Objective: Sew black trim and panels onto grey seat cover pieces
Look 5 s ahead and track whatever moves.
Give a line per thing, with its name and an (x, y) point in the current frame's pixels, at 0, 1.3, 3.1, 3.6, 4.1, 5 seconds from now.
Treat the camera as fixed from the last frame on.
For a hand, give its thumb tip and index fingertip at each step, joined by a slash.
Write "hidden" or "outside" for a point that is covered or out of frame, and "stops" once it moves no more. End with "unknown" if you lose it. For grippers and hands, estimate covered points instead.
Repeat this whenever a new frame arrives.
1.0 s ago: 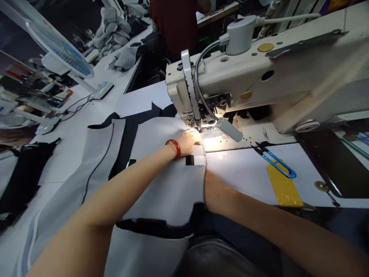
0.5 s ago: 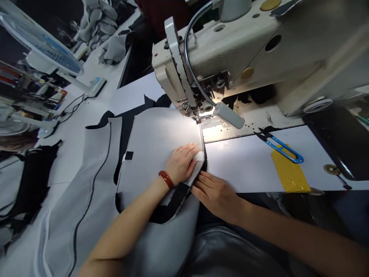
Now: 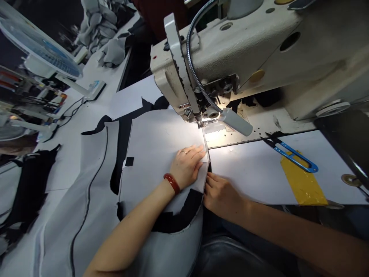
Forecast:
grey and black seat cover: (138, 185) (141, 195) (133, 207) (137, 191) (141, 189) (139, 191)
left hand: (200, 161)/(205, 156) (194, 137)/(198, 135) unknown
right hand: (203, 187)/(196, 189) (200, 157)/(194, 156) (203, 200)/(201, 206) (198, 190)/(190, 186) (203, 184)/(198, 182) (209, 186)/(205, 186)

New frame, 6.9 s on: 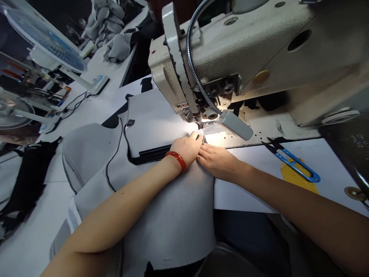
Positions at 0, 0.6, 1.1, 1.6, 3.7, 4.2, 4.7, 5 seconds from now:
grey and black seat cover: (144, 173) (143, 170) (141, 169) (142, 166) (115, 160) (134, 144) (135, 149) (135, 152)
left hand: (196, 146)/(200, 139) (194, 140)/(198, 135) (196, 139)/(197, 137) (198, 135)/(197, 138) (136, 160)/(133, 156) (144, 139)/(144, 136) unknown
right hand: (199, 159)/(193, 155) (199, 151)/(191, 146) (197, 158)/(192, 154) (195, 151)/(192, 148) (181, 186)/(173, 180) (197, 195)/(191, 191) (180, 169)/(173, 158) (206, 173)/(198, 172)

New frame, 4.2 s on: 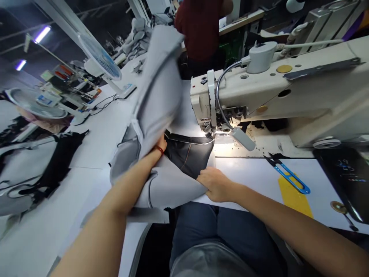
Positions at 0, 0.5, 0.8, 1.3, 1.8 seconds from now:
right hand: (205, 190)/(200, 188) (192, 168)/(187, 159) (214, 175)/(207, 173) (206, 163)/(201, 160) (211, 164)/(203, 159)

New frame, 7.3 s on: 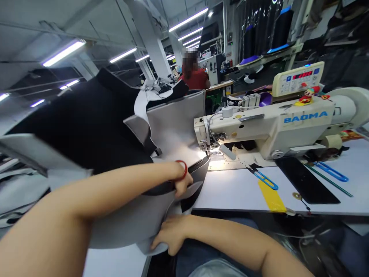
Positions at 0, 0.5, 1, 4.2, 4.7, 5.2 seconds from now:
grey and black seat cover: (121, 150) (138, 174) (120, 172) (153, 169) (153, 167) (153, 172)
left hand: (182, 195)/(182, 192) (192, 161)/(193, 155) (199, 171)/(198, 160) (207, 167)/(209, 162) (207, 169)/(208, 166) (208, 169)/(210, 167)
right hand: (170, 253)/(151, 249) (189, 266)/(185, 268) (142, 134)/(152, 118) (198, 192)/(197, 194) (212, 194)/(204, 188) (213, 197)/(205, 193)

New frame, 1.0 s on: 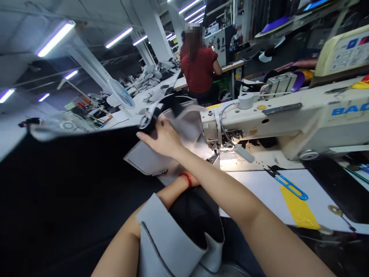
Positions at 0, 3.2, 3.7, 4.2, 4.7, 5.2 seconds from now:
grey and black seat cover: (115, 181) (154, 174) (154, 171) (155, 176) (155, 173) (155, 172)
left hand: (207, 172)/(206, 159) (216, 167)/(218, 161) (216, 171)/(217, 166) (217, 170)/(219, 166) (217, 170)/(219, 165) (218, 168)/(218, 168)
right hand: (137, 136)/(149, 114) (206, 198)/(206, 200) (222, 200)/(213, 193) (223, 203)/(214, 198) (217, 203)/(215, 200) (221, 185)/(220, 189)

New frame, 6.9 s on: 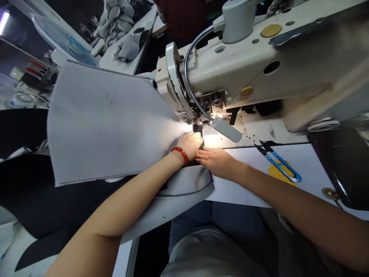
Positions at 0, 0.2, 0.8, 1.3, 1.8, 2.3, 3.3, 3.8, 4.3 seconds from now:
grey and black seat cover: (110, 158) (109, 163) (115, 156) (120, 146) (123, 145) (108, 144) (83, 160) (120, 154) (124, 147)
left hand: (197, 145)/(198, 144) (196, 147)/(199, 145) (195, 148)/(196, 150) (197, 137)/(198, 137) (187, 147)/(190, 137) (97, 190)/(122, 174) (160, 156)/(162, 156) (192, 146)/(196, 143) (199, 136)/(194, 138)

